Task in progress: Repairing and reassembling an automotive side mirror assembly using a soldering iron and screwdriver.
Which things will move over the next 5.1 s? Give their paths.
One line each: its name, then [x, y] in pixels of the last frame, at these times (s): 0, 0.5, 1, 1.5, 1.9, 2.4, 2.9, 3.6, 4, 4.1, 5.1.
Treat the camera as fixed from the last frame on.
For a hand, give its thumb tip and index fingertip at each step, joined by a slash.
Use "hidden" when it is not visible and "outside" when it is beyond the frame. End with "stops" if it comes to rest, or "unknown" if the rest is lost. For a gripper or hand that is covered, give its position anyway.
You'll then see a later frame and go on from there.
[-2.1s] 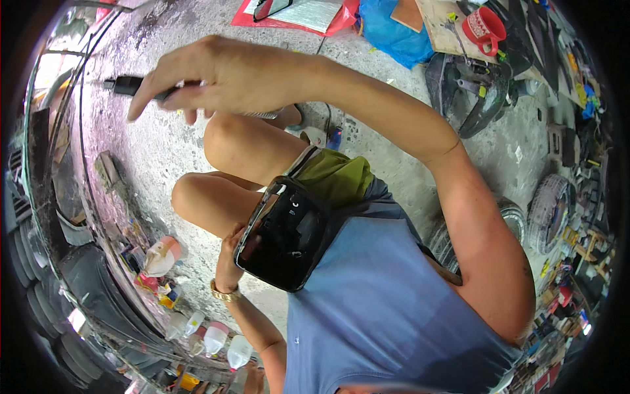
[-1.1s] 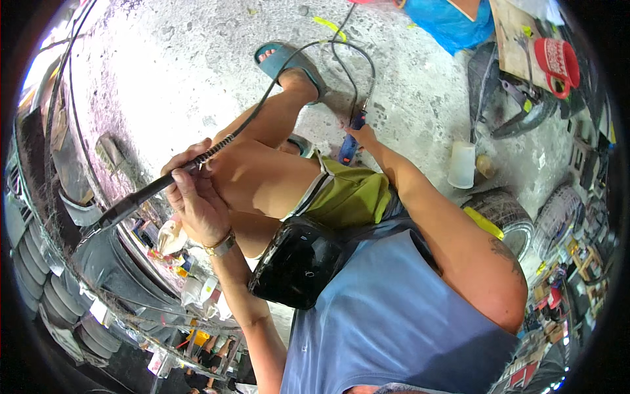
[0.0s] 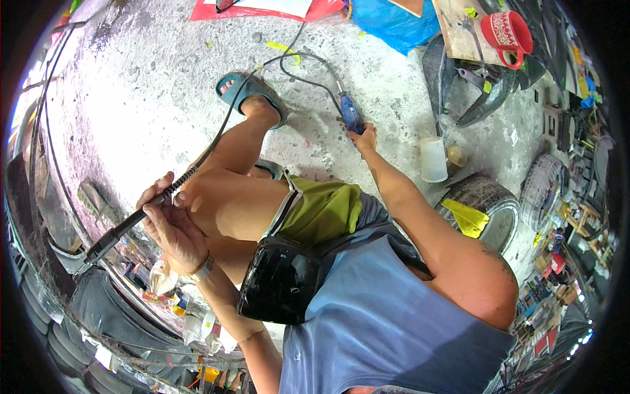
black side mirror housing: [280, 281] [280, 281] [280, 281] [280, 281] [280, 281] [292, 270] stops
rotary tool with black flexible-shaft handpiece: [116, 234] [118, 213] [152, 194] [207, 168] [259, 290] [297, 307] [281, 285] [264, 261] [252, 257] [251, 256] [253, 262]
left hand: [145, 209]/[152, 185] [149, 190]/[160, 170] [134, 184]/[140, 164] [154, 168]/[149, 153] [165, 260]/[143, 244] [269, 290]/[261, 280] [253, 277]/[264, 273] [250, 276]/[261, 271] [248, 274]/[259, 269] stops
right hand: [349, 132]/[366, 124] [354, 130]/[359, 127] [327, 81]/[323, 72] [161, 115]/[171, 158] [223, 299]/[224, 274] [311, 302]/[285, 316] [273, 287]/[271, 278] [254, 264]/[264, 262] [245, 263]/[257, 259] stops

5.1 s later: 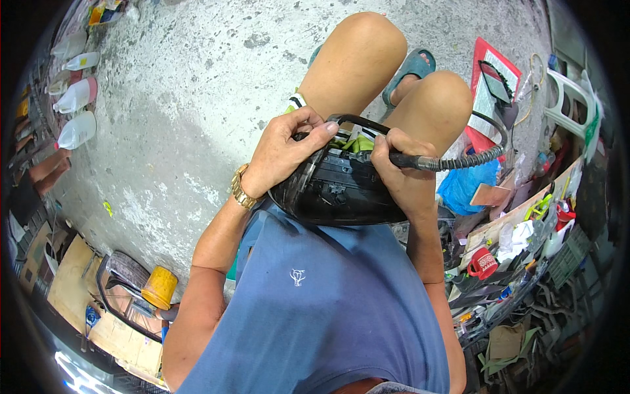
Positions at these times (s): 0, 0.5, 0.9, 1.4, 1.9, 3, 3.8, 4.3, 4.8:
rotary tool with black flexible-shaft handpiece: [402, 160] [398, 161] [396, 164] [394, 166] [391, 166] stops
right hand: [377, 139]/[391, 156] [375, 140]/[389, 157] [374, 143]/[386, 157] [371, 144]/[386, 159] [369, 144]/[384, 159] stops

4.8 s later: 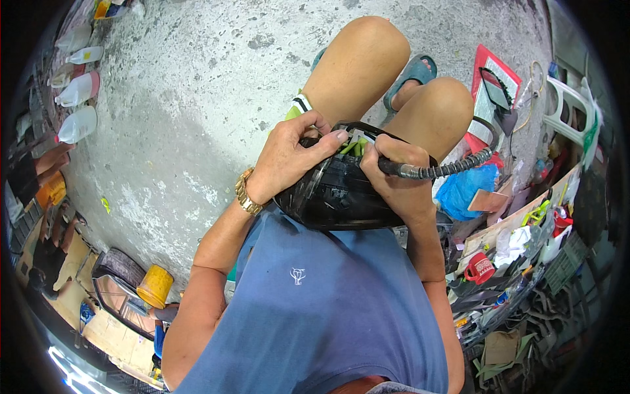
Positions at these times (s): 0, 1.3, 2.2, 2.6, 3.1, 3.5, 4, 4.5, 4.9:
black side mirror housing: [345, 182] [401, 204] [421, 217] [379, 185] [369, 195] [369, 195] [370, 193] [360, 190] [361, 164]
rotary tool with black flexible-shaft handpiece: [391, 167] [384, 191] [358, 184] [384, 185] [393, 199] hidden hidden hidden hidden
small metal screw: hidden hidden hidden hidden hidden hidden hidden [396, 228] [365, 189]
left hand: [341, 136]/[325, 142] [283, 92]/[281, 112] [288, 90]/[280, 86] [274, 11]/[280, 10] [275, 5]/[291, 13] [226, 42]/[240, 45] [349, 145]/[354, 135] [334, 151]/[344, 135] [331, 147]/[336, 125]
right hand: [368, 147]/[383, 160] [383, 182]/[381, 185] [364, 163]/[373, 173] [387, 173]/[393, 175] [469, 228]/[466, 228] [479, 237]/[481, 238] [478, 225]/[478, 223] [401, 231]/[407, 228] [361, 169]/[362, 163]

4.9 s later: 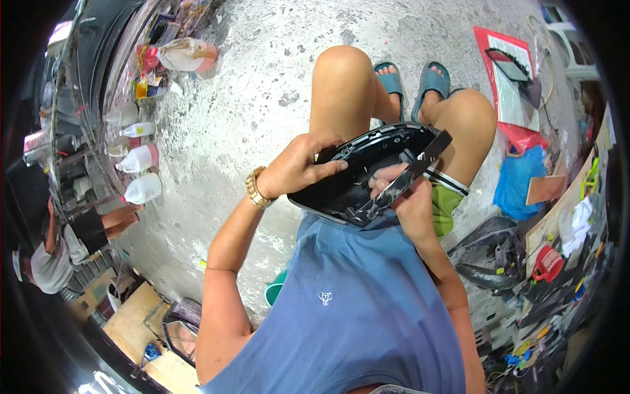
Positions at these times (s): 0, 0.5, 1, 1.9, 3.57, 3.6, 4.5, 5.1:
black side mirror housing: [362, 175] [343, 168] [369, 167] [359, 175] [376, 172] [377, 172] stops
small metal screw: [385, 200] [336, 163] [440, 198] [353, 171] [363, 175] [364, 174] hidden hidden
left hand: [345, 170]/[347, 151] [329, 169]/[328, 152] [343, 180]/[347, 161] [351, 181]/[345, 164] [356, 180]/[351, 161] [356, 180]/[351, 162] [359, 177]/[354, 156] [366, 179]/[359, 158]
right hand: [379, 184]/[378, 178] [343, 166]/[340, 157] [428, 200]/[432, 184] [359, 172]/[356, 166] [368, 172]/[368, 168] [369, 173]/[369, 168] [371, 167]/[370, 166] [382, 172]/[376, 161]

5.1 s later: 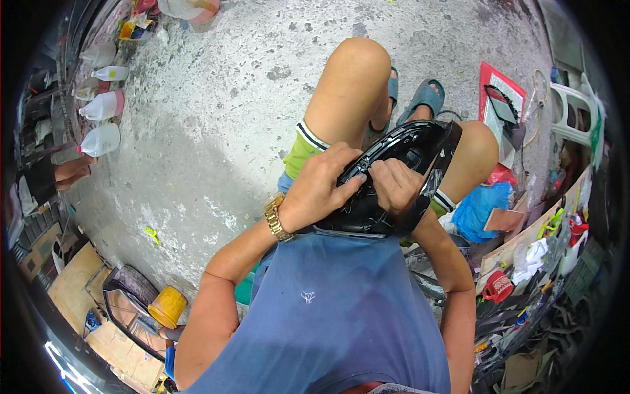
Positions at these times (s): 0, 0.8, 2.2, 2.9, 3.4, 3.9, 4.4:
black side mirror housing: [389, 177] [397, 153] hidden outside outside outside outside
left hand: [363, 179]/[361, 156] [355, 152]/[358, 130] unknown
right hand: [377, 175]/[375, 164] [414, 192]/[427, 157] unknown

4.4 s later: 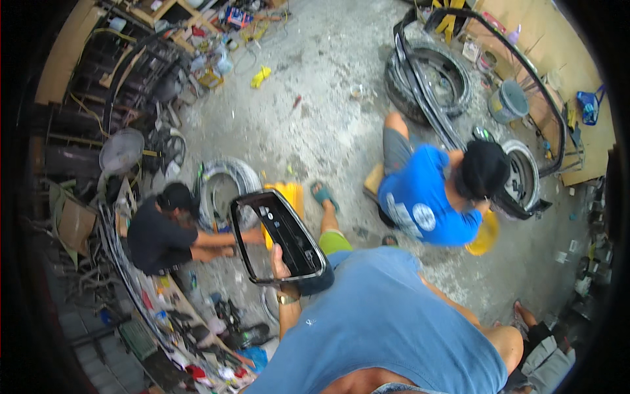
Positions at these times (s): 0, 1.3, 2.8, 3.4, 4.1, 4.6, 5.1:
black side mirror housing: [282, 240] outside outside outside outside outside outside
left hand: [276, 246]/[285, 233] outside outside outside outside outside outside
right hand: [400, 277]/[398, 283] outside/[334, 2] outside outside outside outside outside

